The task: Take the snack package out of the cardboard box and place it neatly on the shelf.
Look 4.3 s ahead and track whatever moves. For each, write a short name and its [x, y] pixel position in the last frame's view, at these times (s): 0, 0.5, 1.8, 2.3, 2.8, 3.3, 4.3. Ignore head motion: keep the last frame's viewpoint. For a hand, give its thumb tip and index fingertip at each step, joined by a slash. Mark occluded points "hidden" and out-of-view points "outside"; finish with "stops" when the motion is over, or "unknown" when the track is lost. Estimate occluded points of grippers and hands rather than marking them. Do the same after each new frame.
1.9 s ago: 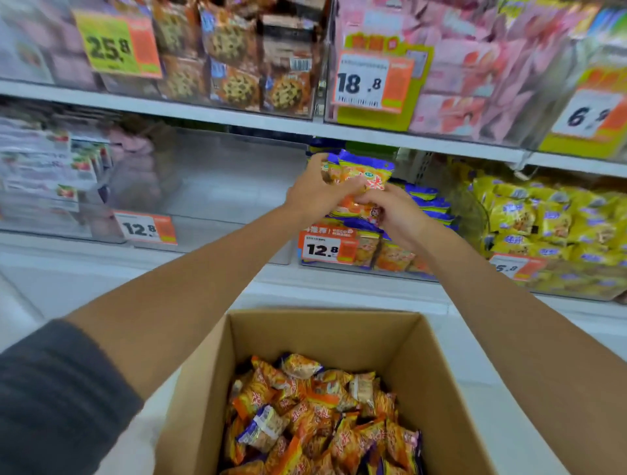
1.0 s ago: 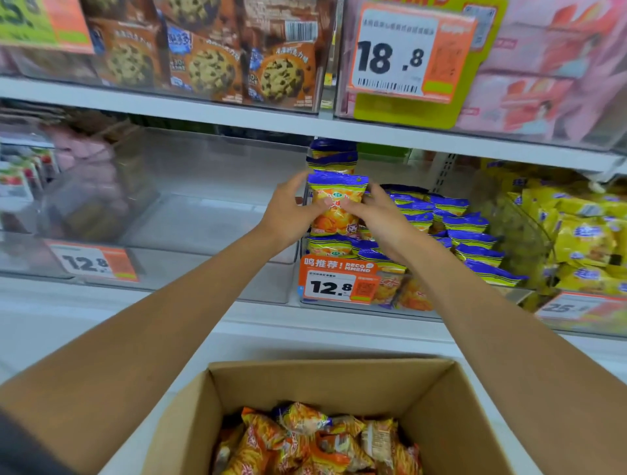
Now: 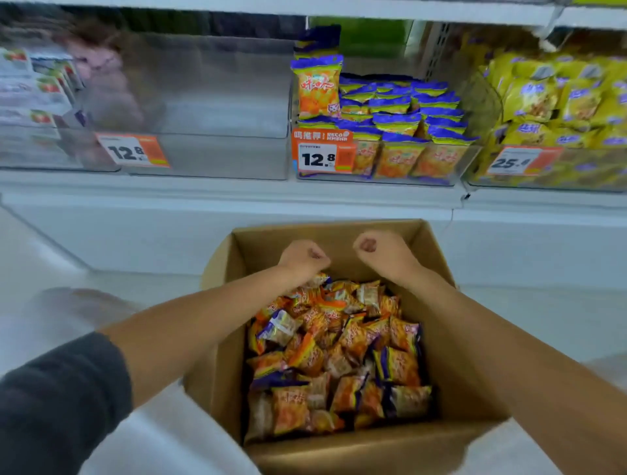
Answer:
yellow snack packet with blue edges: [280, 327] [286, 331] [304, 308] [314, 266] [316, 166] [312, 59] [316, 99]
yellow snack packet with blue edges: [357, 338] [357, 338] [351, 305] [329, 260] [332, 188] [339, 79] [368, 84]
left hand: [331, 260]/[329, 264] [281, 321]/[291, 316] [309, 289]/[298, 287] [330, 259]/[325, 254] [336, 189]/[321, 151] [306, 70]/[314, 45] [319, 88]/[317, 81]
right hand: [358, 252]/[353, 252] [346, 321]/[341, 322] [356, 301]/[353, 287] [342, 259]/[337, 241] [326, 213]/[336, 166] [328, 104]/[342, 85] [360, 108]/[371, 92]

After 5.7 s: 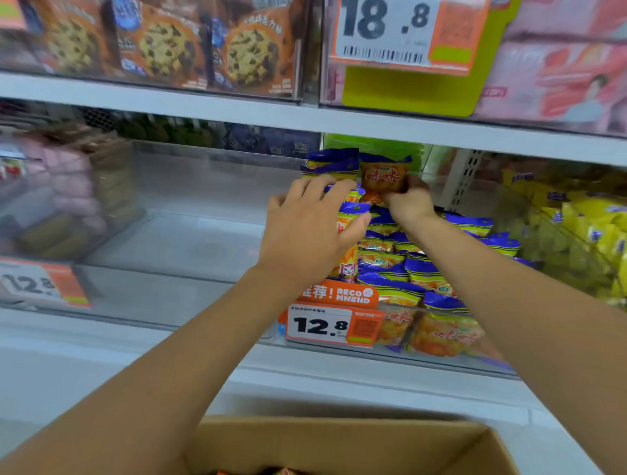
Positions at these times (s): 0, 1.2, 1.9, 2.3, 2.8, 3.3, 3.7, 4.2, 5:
left hand: [364, 213]/[351, 181] [364, 214]/[349, 182] [353, 211]/[352, 177] [354, 233]/[321, 196] outside outside outside outside outside
right hand: [382, 193]/[388, 182] [370, 189]/[398, 173] [380, 215]/[383, 195] [400, 247]/[395, 237] outside outside outside outside outside

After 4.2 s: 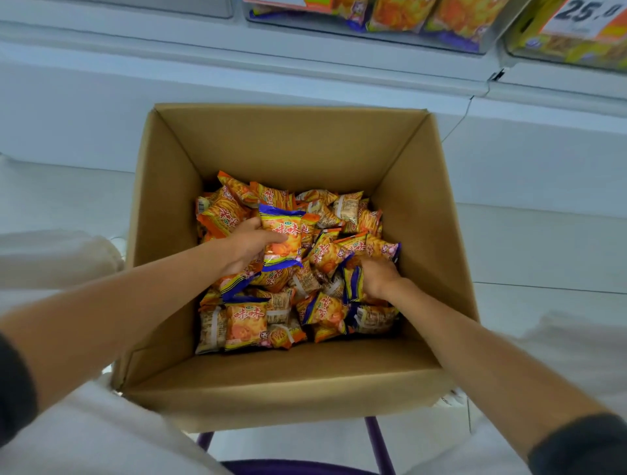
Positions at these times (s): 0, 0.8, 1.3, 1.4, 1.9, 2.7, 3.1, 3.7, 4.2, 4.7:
bunch of yellow and blue snack packets: [281, 237] [325, 163] outside outside outside outside outside outside stops
left hand: [293, 239]/[280, 226] [328, 133]/[334, 151] outside outside outside outside outside outside [295, 167]/[285, 166] [219, 284]/[251, 265]
right hand: [366, 284]/[360, 277] [333, 140]/[328, 140] outside outside outside outside outside outside [339, 184]/[332, 183] [320, 258]/[313, 257]

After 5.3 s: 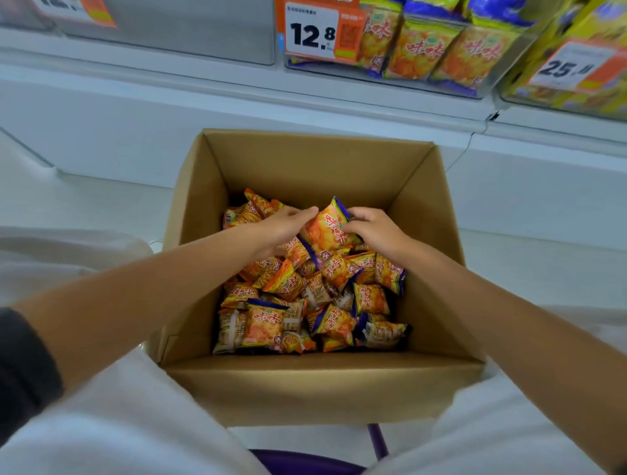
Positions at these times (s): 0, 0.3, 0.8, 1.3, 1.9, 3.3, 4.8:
bunch of yellow and blue snack packets: [325, 227] [313, 247] [282, 272] [304, 247] [352, 133] outside outside
left hand: [318, 208]/[307, 218] [321, 257]/[300, 235] [291, 280]/[263, 255] [292, 240]/[263, 226] [355, 105]/[353, 123] outside [347, 116]/[334, 114]
right hand: [339, 227]/[331, 220] [340, 241]/[334, 235] [342, 324]/[338, 317] [336, 248]/[334, 245] [357, 137]/[364, 117] outside [374, 130]/[364, 126]

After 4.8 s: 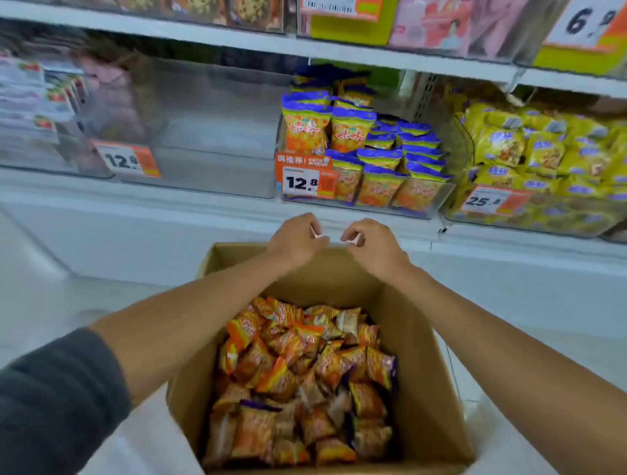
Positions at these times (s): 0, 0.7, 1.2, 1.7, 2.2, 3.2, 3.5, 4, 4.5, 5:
bunch of yellow and blue snack packets: hidden [374, 372] [303, 339] [278, 349] [299, 333] [367, 129] [354, 149] [355, 148] [351, 149] [350, 143]
left hand: [329, 237]/[318, 236] [286, 368]/[280, 368] [309, 324]/[304, 333] [291, 345]/[271, 338] [287, 333]/[268, 332] [371, 119]/[353, 95] [358, 142]/[343, 107] [358, 143]/[350, 108] [356, 141]/[350, 108] [351, 155]/[350, 102]
right hand: [350, 246]/[342, 244] [382, 367]/[371, 358] [318, 345]/[316, 328] [338, 369]/[343, 346] [327, 327]/[325, 320] [355, 137]/[371, 113] [346, 157]/[366, 127] [376, 98]/[363, 102] [353, 124]/[357, 92] [353, 145]/[358, 110]

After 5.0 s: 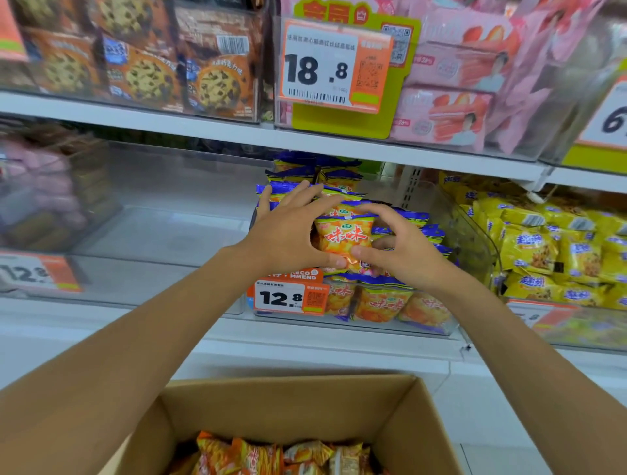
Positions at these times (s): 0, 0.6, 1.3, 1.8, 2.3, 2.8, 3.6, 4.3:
left hand: [347, 261]/[342, 194] [332, 250]/[328, 196] [334, 249]/[317, 189] [322, 229]/[318, 195] [301, 226]/[310, 195] [303, 228]/[307, 197] [296, 440]/[282, 436] outside
right hand: [350, 249]/[353, 205] [335, 262]/[357, 201] [332, 259]/[365, 194] [339, 240]/[349, 211] [345, 243]/[344, 219] [348, 243]/[345, 222] [342, 461]/[332, 450] outside

